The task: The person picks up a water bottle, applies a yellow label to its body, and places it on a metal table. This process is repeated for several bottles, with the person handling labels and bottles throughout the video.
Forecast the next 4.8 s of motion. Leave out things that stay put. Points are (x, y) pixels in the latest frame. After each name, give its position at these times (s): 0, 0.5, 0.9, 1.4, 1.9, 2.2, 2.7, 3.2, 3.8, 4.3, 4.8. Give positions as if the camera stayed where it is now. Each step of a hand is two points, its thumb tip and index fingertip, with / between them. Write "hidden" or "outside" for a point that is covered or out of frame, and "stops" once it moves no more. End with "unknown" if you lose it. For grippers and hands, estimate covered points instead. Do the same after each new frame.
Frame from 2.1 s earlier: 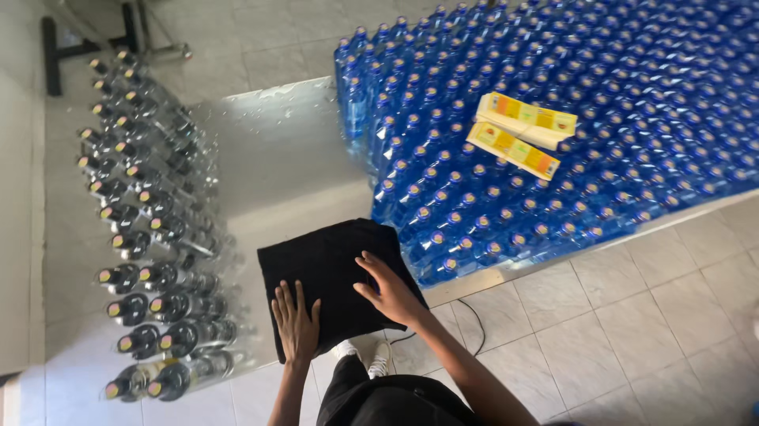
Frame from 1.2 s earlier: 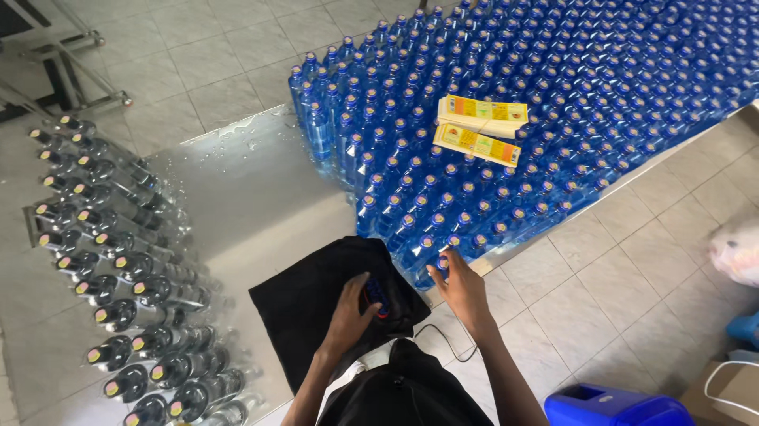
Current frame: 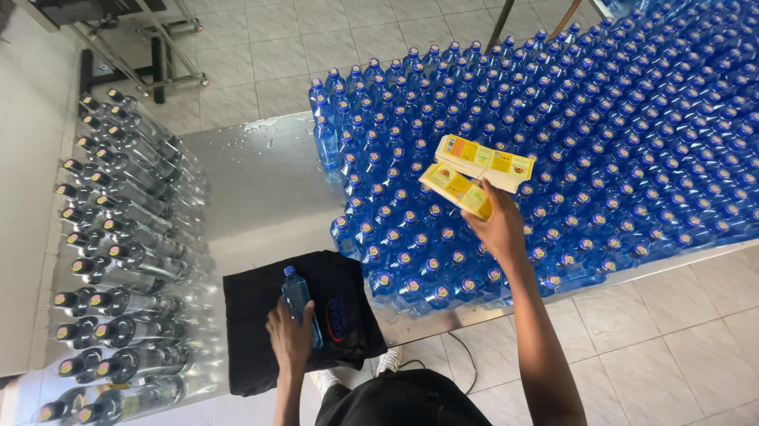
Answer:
stack of yellow labels: (458, 191) (305, 319) (306, 344) (316, 318) (298, 368) (288, 304) (322, 294) (431, 209) (435, 209) (423, 185) (428, 208)
left hand: (311, 305)/(280, 297) (299, 291)/(319, 274) (302, 307)/(324, 296) (329, 342)/(339, 298) (287, 381)/(312, 335) (301, 318)/(314, 308) (336, 294)/(332, 274) (444, 205)/(443, 198) (447, 213)/(453, 213) (407, 210)/(398, 187) (438, 216)/(446, 211)
right hand: (466, 215)/(486, 180) (322, 323)/(314, 299) (310, 334)/(314, 331) (341, 294)/(344, 290) (383, 250)/(392, 247) (398, 278)/(403, 273) (423, 316)/(422, 312) (491, 288)/(481, 282) (510, 279)/(503, 272) (510, 274)/(502, 266) (497, 228)/(490, 224)

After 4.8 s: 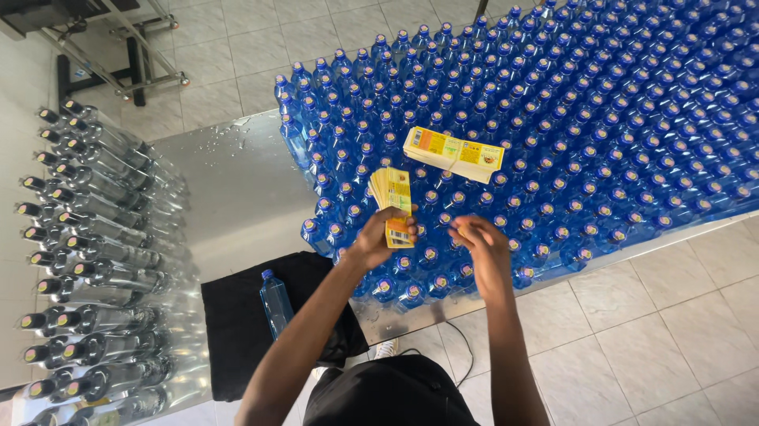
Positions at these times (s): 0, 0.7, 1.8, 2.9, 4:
left hand: (405, 214)/(416, 208) (419, 213)/(450, 245) (296, 309)/(296, 307) (244, 334)/(263, 328) (264, 319)/(278, 305)
right hand: (463, 225)/(457, 221) (408, 194)/(403, 191) (321, 297)/(316, 292) (308, 287)/(305, 280) (407, 211)/(408, 203)

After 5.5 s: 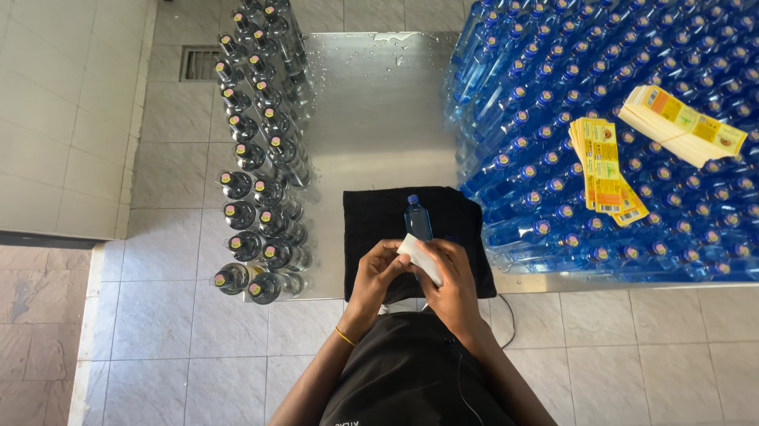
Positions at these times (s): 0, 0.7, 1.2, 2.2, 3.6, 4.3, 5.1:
single yellow label: (421, 258) (420, 254) (448, 257) (444, 243) (429, 246) (437, 250) (475, 223)
left hand: (409, 254)/(412, 248) (376, 254)/(369, 242) (435, 234)/(434, 226) (441, 238)/(441, 237) (421, 235)/(424, 229) (439, 233)/(425, 211) (431, 239)/(442, 231)
right hand: (413, 266)/(419, 241) (450, 270)/(458, 237) (454, 234)/(460, 205) (450, 245)/(446, 232) (450, 242)/(446, 243) (456, 234)/(453, 231) (440, 238)/(436, 231)

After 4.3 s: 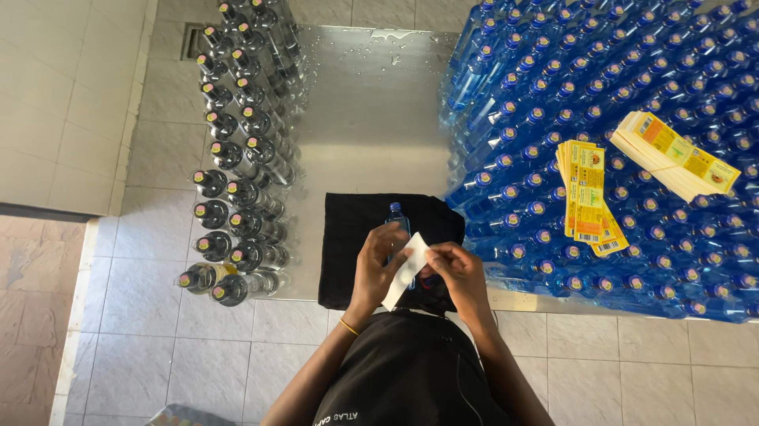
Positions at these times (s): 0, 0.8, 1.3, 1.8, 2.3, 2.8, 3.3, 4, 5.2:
single yellow label: (406, 270) (446, 246) (432, 248) (402, 239) (432, 233) (354, 267) (377, 272) (406, 271) (407, 271)
white label backing strip: hidden hidden hidden (376, 247) (321, 241) stops
left hand: (410, 252)/(398, 229) (401, 258)/(415, 249) (394, 263)/(407, 254) (359, 247)/(375, 250) (300, 268)/(308, 263) (340, 266)/(358, 262) (363, 270)/(367, 268) (394, 266)/(391, 278) (392, 266)/(390, 275)
right hand: (427, 255)/(424, 251) (407, 260)/(403, 253) (402, 263)/(398, 257) (433, 241)/(431, 236) (462, 236)/(459, 229) (380, 313)/(373, 303) (450, 285)/(438, 267) (414, 264)/(420, 268) (419, 266)/(422, 269)

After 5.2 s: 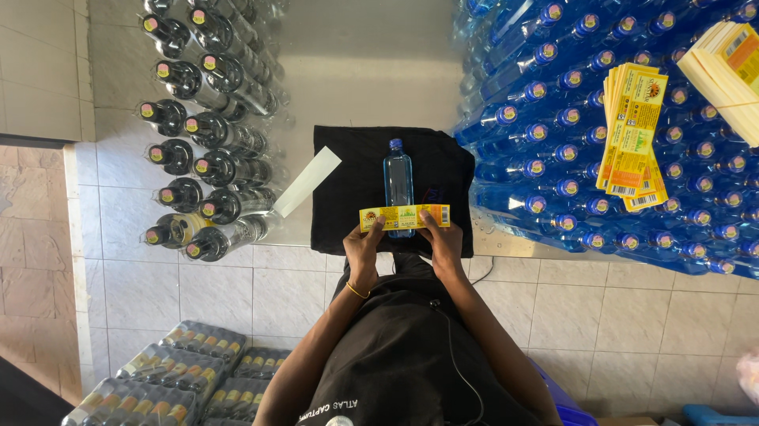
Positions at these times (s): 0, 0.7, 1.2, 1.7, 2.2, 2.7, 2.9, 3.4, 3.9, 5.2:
blue plastic water bottle: (400, 189) (400, 189) (400, 189) (400, 189) (400, 189) (399, 187) (398, 185) (374, 218) (391, 211) (374, 196)
single yellow label: (406, 218) (404, 217) (404, 217) (404, 217) (403, 217) (405, 211) (405, 208) (388, 261) (404, 251) (386, 236)
left hand: (388, 213)/(386, 222) (384, 214)/(383, 224) (384, 214)/(383, 223) (384, 215)/(383, 223) (387, 214)/(385, 222) (391, 211)/(389, 217) (391, 214)/(386, 215) (326, 196)/(365, 149) (409, 174)/(394, 160) (339, 178)/(386, 175)
right hand: (418, 212)/(422, 213) (418, 212)/(422, 215) (419, 212)/(422, 215) (418, 212)/(422, 214) (413, 213)/(419, 214) (399, 219)/(426, 205) (404, 218)/(432, 200) (424, 250)/(411, 212) (417, 192)/(423, 154) (371, 265)/(403, 199)

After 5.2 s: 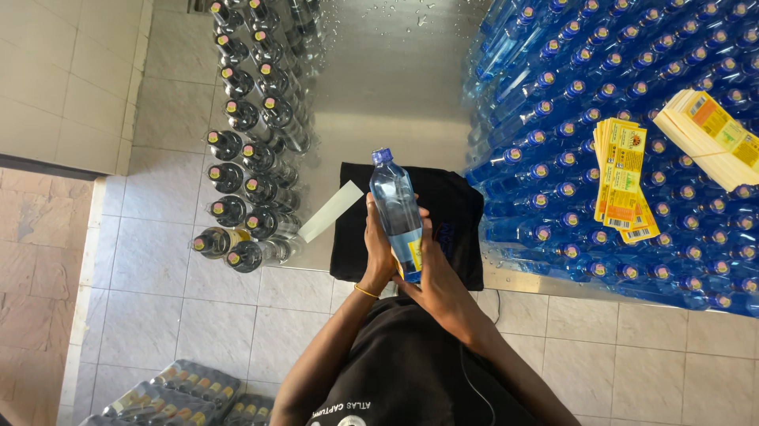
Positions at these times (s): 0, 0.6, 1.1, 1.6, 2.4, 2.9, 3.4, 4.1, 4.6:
blue plastic water bottle: (398, 215) (399, 205) (397, 204) (390, 216) (306, 50) (326, 40) (326, 54) (308, 60) (308, 60)
single yellow label: (409, 250) (413, 246) (411, 240) (365, 161) (316, 74) (330, 69) (329, 78) (314, 79) (314, 79)
left hand: (371, 197)/(410, 197) (375, 196)/(381, 176) (385, 195)/(383, 169) (406, 229)/(382, 188) (360, 245)/(347, 215) (334, 231)/(329, 211) (351, 252)/(349, 229) (362, 255)/(362, 234) (422, 229)/(429, 209)
right hand: (393, 277)/(425, 216) (414, 265)/(418, 223) (401, 256)/(412, 214) (382, 236)/(390, 203) (306, 88)/(327, 53) (319, 71)/(330, 44) (311, 81)/(328, 61) (329, 112)/(350, 87) (635, 192)/(644, 189)

